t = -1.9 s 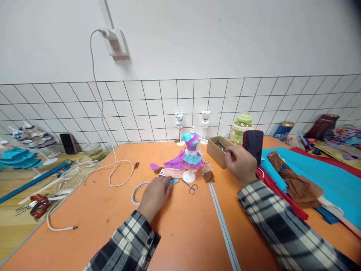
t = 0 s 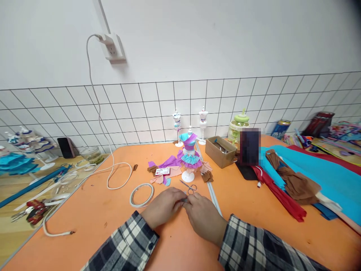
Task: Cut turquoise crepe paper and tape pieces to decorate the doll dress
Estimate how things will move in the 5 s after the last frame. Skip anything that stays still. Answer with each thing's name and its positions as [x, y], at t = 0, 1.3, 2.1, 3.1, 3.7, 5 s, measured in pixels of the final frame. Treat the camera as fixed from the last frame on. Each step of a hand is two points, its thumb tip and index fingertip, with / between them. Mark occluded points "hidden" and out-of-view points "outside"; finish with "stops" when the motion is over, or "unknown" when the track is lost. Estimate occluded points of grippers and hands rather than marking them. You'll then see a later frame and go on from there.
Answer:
left hand: [181, 201]/[189, 200] [184, 207]/[187, 211] [186, 206]/[187, 208] stops
right hand: [189, 210]/[185, 207] [192, 205]/[191, 209] [191, 203]/[190, 207] [191, 203]/[191, 206] [189, 207]/[190, 210] [193, 203]/[193, 208]

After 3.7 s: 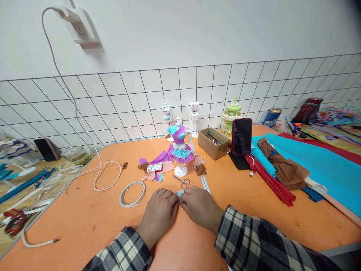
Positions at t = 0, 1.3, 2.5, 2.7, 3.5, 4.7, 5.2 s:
small turquoise crepe paper piece: [180, 194] [180, 199] [181, 201] [181, 200] [181, 200] [175, 198] [185, 203]
left hand: [176, 202]/[178, 205] [178, 202]/[179, 203] [177, 202]/[180, 204] [176, 201]/[178, 203] [175, 202]/[177, 204] [168, 198]/[173, 200] [179, 201]/[186, 203]
right hand: [182, 202]/[183, 205] [186, 198]/[187, 203] [184, 200]/[185, 201] [185, 199]/[185, 201] [186, 197]/[185, 200] [196, 183]/[192, 179] [188, 182]/[186, 182]

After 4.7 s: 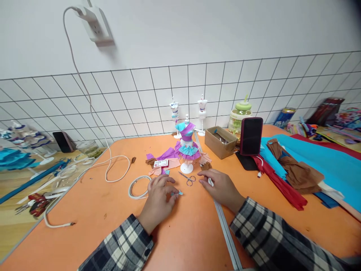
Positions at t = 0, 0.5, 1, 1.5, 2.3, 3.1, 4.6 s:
small turquoise crepe paper piece: [180, 193] [190, 199] [192, 192] [189, 180] [191, 180] [194, 196] [187, 183]
left hand: [174, 193]/[179, 195] [185, 197]/[191, 199] [186, 193]/[193, 196] [187, 182]/[187, 184] [190, 181]/[191, 184] [185, 194]/[195, 197] [185, 182]/[184, 185]
right hand: [201, 181]/[198, 177] [193, 179]/[192, 179] [194, 178]/[192, 179] [192, 183]/[194, 186] [192, 180]/[195, 184] [195, 193]/[192, 190] [190, 184]/[187, 187]

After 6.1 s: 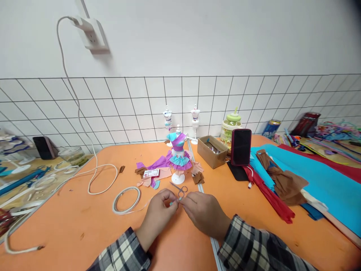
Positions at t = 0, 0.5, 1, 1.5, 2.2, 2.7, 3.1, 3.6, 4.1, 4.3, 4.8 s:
small turquoise crepe paper piece: [178, 201] [177, 197] [179, 198] [183, 204] [183, 201] [185, 211] [187, 206] [184, 198] [184, 196] [183, 201] [183, 201]
left hand: [176, 202]/[176, 205] [175, 197]/[175, 200] [179, 197]/[177, 201] [184, 206]/[182, 211] [184, 202]/[184, 205] [183, 212]/[183, 213] [181, 208]/[186, 201] [182, 200]/[181, 203] [181, 195]/[179, 196] [184, 198]/[181, 196] [184, 201]/[184, 201]
right hand: [185, 206]/[182, 206] [184, 192]/[180, 200] [182, 199]/[182, 200] [183, 203]/[186, 203] [183, 203]/[183, 201] [182, 211]/[183, 209] [188, 202]/[190, 200] [187, 202]/[187, 193] [186, 202]/[188, 201] [184, 206]/[187, 204] [185, 202]/[187, 200]

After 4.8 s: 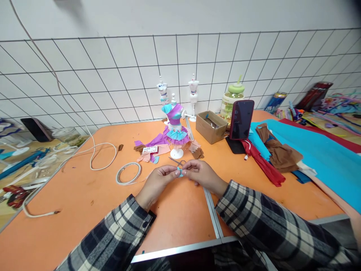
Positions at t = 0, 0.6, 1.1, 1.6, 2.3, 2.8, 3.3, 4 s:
small turquoise crepe paper piece: [180, 172] [182, 173] [181, 174] [192, 158] [176, 134] [176, 136] [173, 137] [172, 139]
mini mannequin with purple and turquoise dress: [175, 128] [175, 128] [175, 128] [175, 128] [175, 128] [164, 130] stops
left hand: [181, 172]/[181, 172] [186, 178]/[182, 172] [186, 177]/[177, 172] [183, 163]/[182, 154] [152, 147]/[148, 133] [167, 149]/[167, 119] [176, 145]/[168, 124] [175, 143]/[167, 129]
right hand: [182, 173]/[184, 171] [183, 171]/[183, 164] [179, 173]/[181, 170] [193, 156]/[195, 154] [177, 136]/[186, 129] [175, 138]/[183, 134] [175, 138]/[184, 135] [173, 138]/[180, 135]

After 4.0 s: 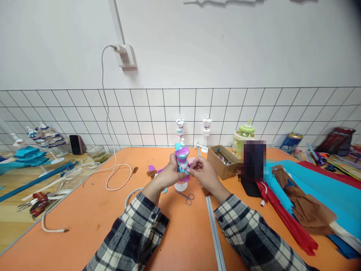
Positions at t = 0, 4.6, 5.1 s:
mini mannequin with purple and turquoise dress: [182, 166] [191, 159] [191, 159]
green lidded drinking bottle: [243, 139] outside hidden
left hand: [188, 175]/[182, 160] [185, 193]/[182, 177] [182, 191]/[179, 178]

